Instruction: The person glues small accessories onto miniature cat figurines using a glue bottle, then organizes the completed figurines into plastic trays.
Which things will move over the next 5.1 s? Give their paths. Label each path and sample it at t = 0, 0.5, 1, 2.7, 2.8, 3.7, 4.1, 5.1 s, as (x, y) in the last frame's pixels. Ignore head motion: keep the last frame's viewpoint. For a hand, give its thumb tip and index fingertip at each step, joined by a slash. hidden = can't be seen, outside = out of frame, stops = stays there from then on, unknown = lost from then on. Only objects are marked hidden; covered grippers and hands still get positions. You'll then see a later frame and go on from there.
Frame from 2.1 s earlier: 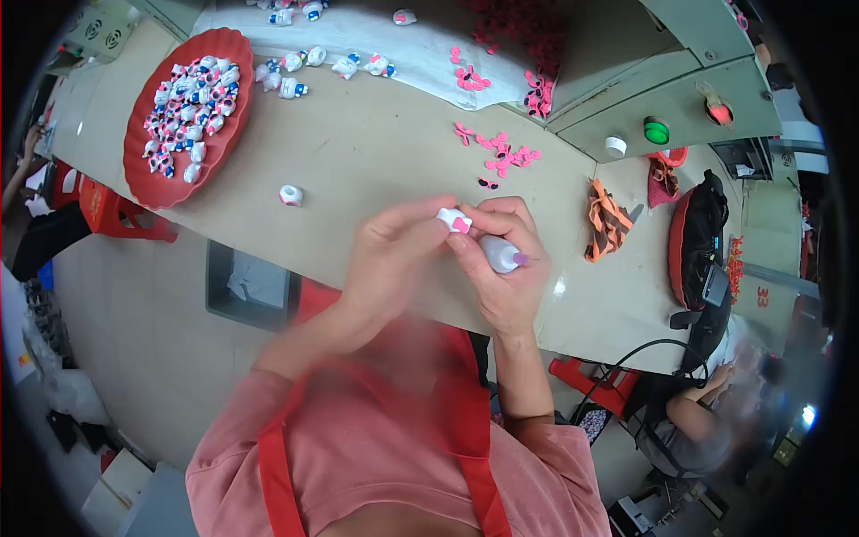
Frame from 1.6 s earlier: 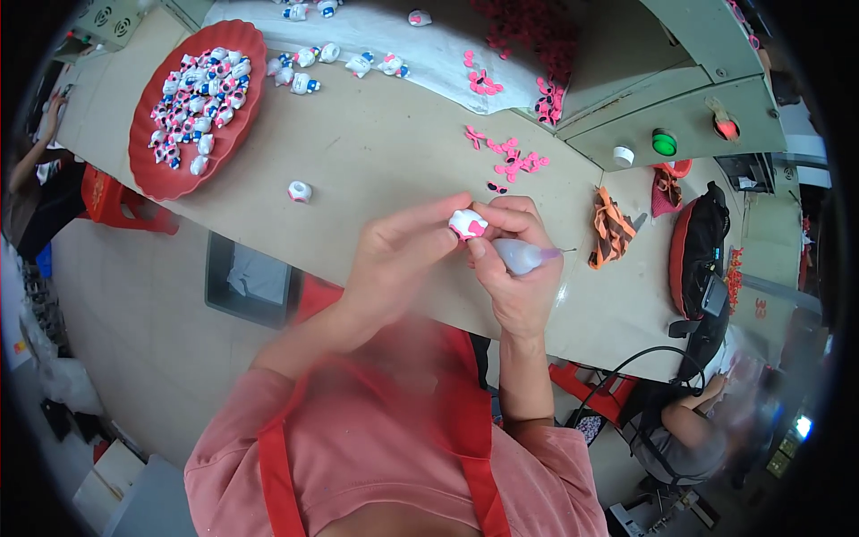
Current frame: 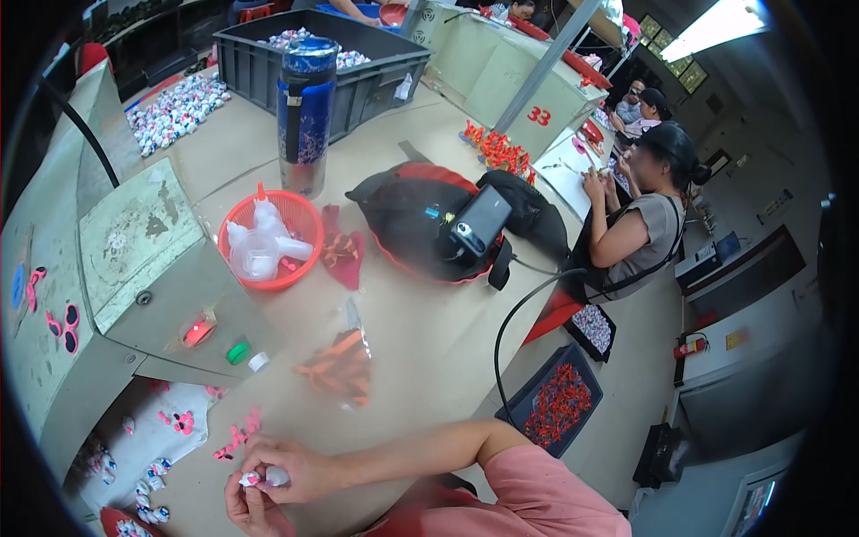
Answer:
glue bottle with purple needle tip: (275, 475) (276, 484) (271, 476) (344, 414) (337, 435) (345, 363) (319, 404) (333, 481)
white cat figurine: (250, 479) (248, 485) (245, 480) (280, 492) (282, 492) outside stops
orange and brown striped cloth: (338, 368) (338, 368) (338, 368) (314, 429) (307, 452) (322, 377) (306, 372) (324, 384)
left hand: (249, 489)/(242, 472) (245, 494)/(241, 476) (236, 489)/(239, 468) (293, 497)/(273, 479) (296, 497)/(277, 480) (224, 535)/(210, 522) (162, 526)/(148, 508) (304, 459)/(320, 439)
right hand: (262, 485)/(248, 473) (262, 493)/(244, 477) (255, 486)/(247, 475) (321, 429)/(322, 418) (315, 454)/(312, 439) (315, 373)/(323, 366) (318, 408)/(303, 393) (350, 405)/(346, 393)

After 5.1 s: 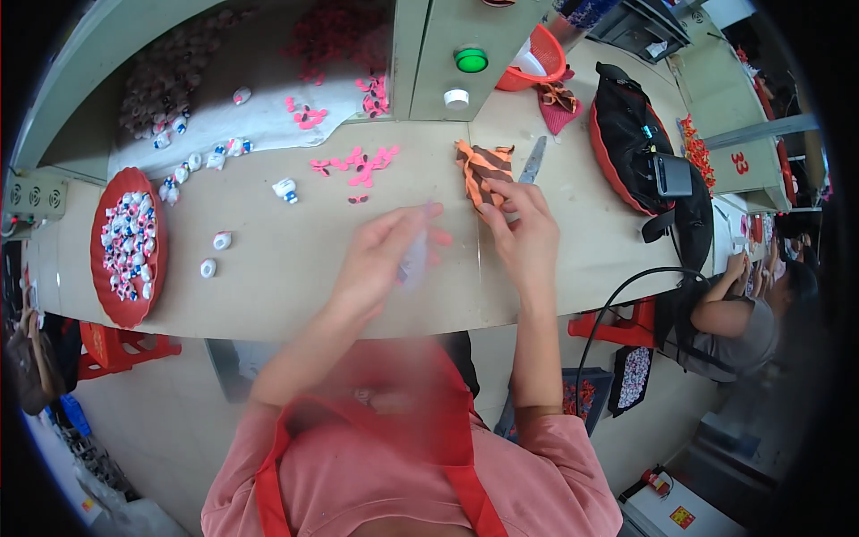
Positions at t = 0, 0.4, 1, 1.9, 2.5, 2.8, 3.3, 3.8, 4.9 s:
glue bottle with purple needle tip: (413, 259) (425, 275) (433, 283) stops
orange and brown striped cloth: (483, 172) (441, 210) (604, 176) (599, 191) stops
metal blade: (533, 161) (533, 161) (533, 161) (538, 143) (536, 151) stops
left hand: (414, 211)/(438, 214) (436, 229)/(452, 250) (431, 243)/(448, 258) (421, 250)/(435, 255) (422, 251)/(435, 261) (423, 250)/(435, 266) (424, 252)/(435, 267) stops
right hand: (489, 208)/(495, 195) (472, 220)/(462, 217) (591, 198)/(597, 189) (520, 181)/(533, 155) (531, 185)/(542, 156) stops

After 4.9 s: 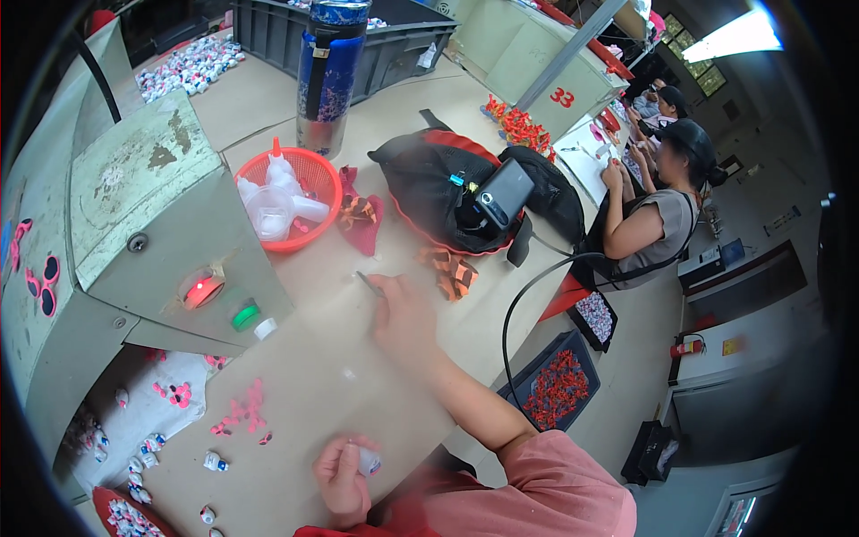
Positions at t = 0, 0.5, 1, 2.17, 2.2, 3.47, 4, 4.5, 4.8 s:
glue bottle with purple needle tip: (366, 460) (367, 461) (369, 459) (458, 473) (458, 473) (451, 475) stops
metal blade: (369, 285) (370, 281) (367, 284) (442, 435) (441, 437) (428, 437) stops
left hand: (348, 445)/(362, 441) (347, 444)/(365, 441) (350, 442)/(365, 438) (427, 449)/(447, 443) stops
right hand: (387, 302)/(377, 281) (387, 300)/(378, 279) (387, 299)/(379, 281) (457, 426)/(453, 428) (456, 427)/(451, 429) (445, 438)/(440, 432) stops

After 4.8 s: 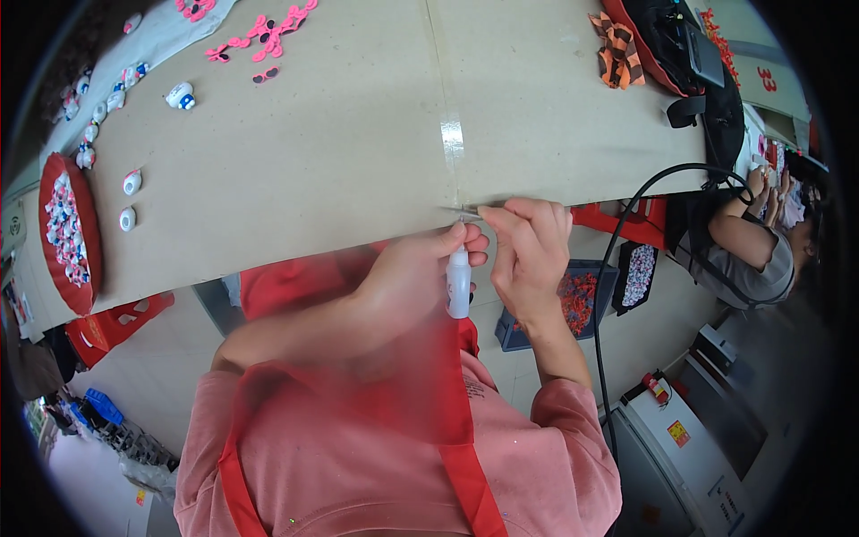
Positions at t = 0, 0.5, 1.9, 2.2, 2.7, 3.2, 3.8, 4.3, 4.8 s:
glue bottle with purple needle tip: (459, 282) (457, 284) (433, 129) (396, 107) hidden hidden (341, 117) (365, 91) (370, 191)
white cat figurine: (180, 97) (180, 97) (180, 97) (180, 97) (180, 97) (180, 97) (190, 98) (235, 106) (243, 128)
orange and brown striped cloth: (617, 52) (617, 52) (617, 52) (600, 34) (430, 99) (649, 30) outside stops
metal blade: (466, 212) (465, 213) (535, 16) stops
left hand: (457, 224)/(479, 233) (458, 226)/(480, 233) (396, 98)/(431, 87) (363, 85)/(384, 69) (411, 123)/(427, 109) (381, 142)/(389, 127) (188, 96)/(184, 74) (201, 115)/(229, 74) (237, 141)/(238, 95)
right hand: (494, 228)/(493, 209) (492, 228)/(493, 208) (615, 59)/(613, 38) (596, 66)/(603, 54) (449, 119)/(435, 64) (646, 86)/(667, 61) (319, 157)/(327, 107) (349, 121)/(365, 63) (340, 199)/(395, 106)

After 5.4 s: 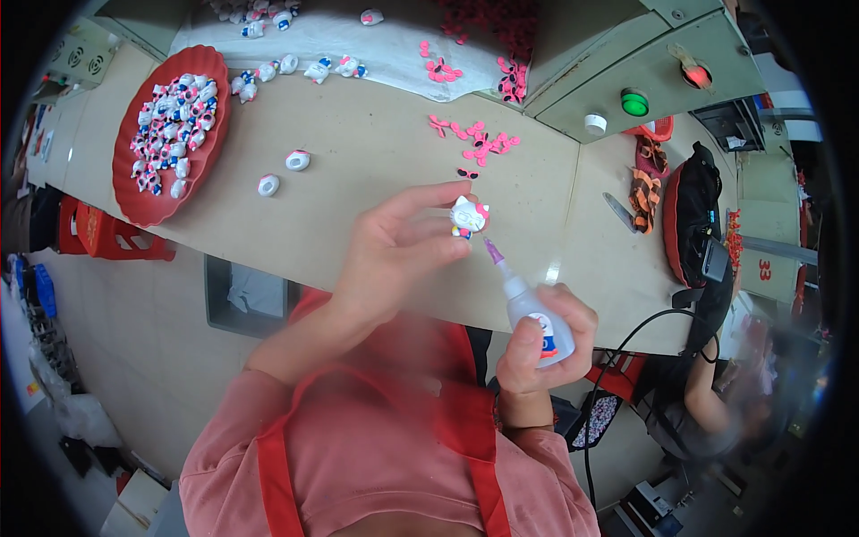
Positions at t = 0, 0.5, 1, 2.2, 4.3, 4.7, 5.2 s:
glue bottle with purple needle tip: (537, 326) (525, 322) (520, 328) (536, 330) (525, 248) stops
miniature pink sunglasses: (467, 173) (467, 173) (467, 173) (467, 173) (477, 229) stops
left hand: (462, 245)/(463, 187) (463, 253)/(459, 197) (463, 254)/(463, 205) (466, 254)/(468, 202) (451, 246)/(466, 218) (454, 247)/(466, 220) (452, 239)/(464, 212)
right hand: (525, 323)/(551, 289) (511, 313)/(533, 287) (507, 315)/(526, 291) (522, 318)/(540, 297) (477, 244)/(491, 231) (472, 249)/(480, 233) (471, 245)/(480, 229)

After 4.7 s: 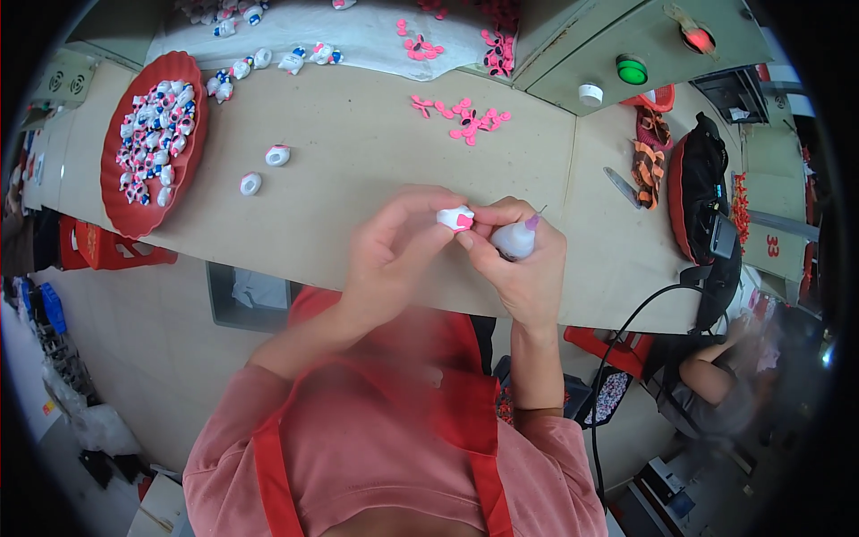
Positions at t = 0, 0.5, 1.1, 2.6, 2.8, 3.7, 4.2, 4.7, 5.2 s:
glue bottle with purple needle tip: (515, 239) (514, 233) (495, 186) (505, 279) (520, 279) (512, 281) (525, 284) (525, 277) (415, 15)
white cat figurine: (455, 217) (451, 215) (174, 114) hidden hidden hidden hidden hidden hidden
white cat figurine: (293, 60) (293, 60) (293, 60) (421, 173) (435, 177) (428, 177) (432, 182) (426, 176) (352, 174)
left hand: (442, 233)/(453, 204) (440, 225)/(452, 195) (191, 119)/(186, 100) (416, 202)/(411, 146) (429, 206)/(429, 150) (420, 202)/(423, 151) (422, 204)/(426, 155) (417, 199)/(419, 149) (341, 199)/(340, 155)
right hand: (462, 234)/(470, 217) (461, 230)/(470, 212) (434, 183)/(442, 164) (484, 271)/(515, 244) (495, 272)/(522, 244) (484, 271)/(509, 245) (496, 263)/(525, 244) (503, 255)/(520, 232) (407, 33)/(425, 27)

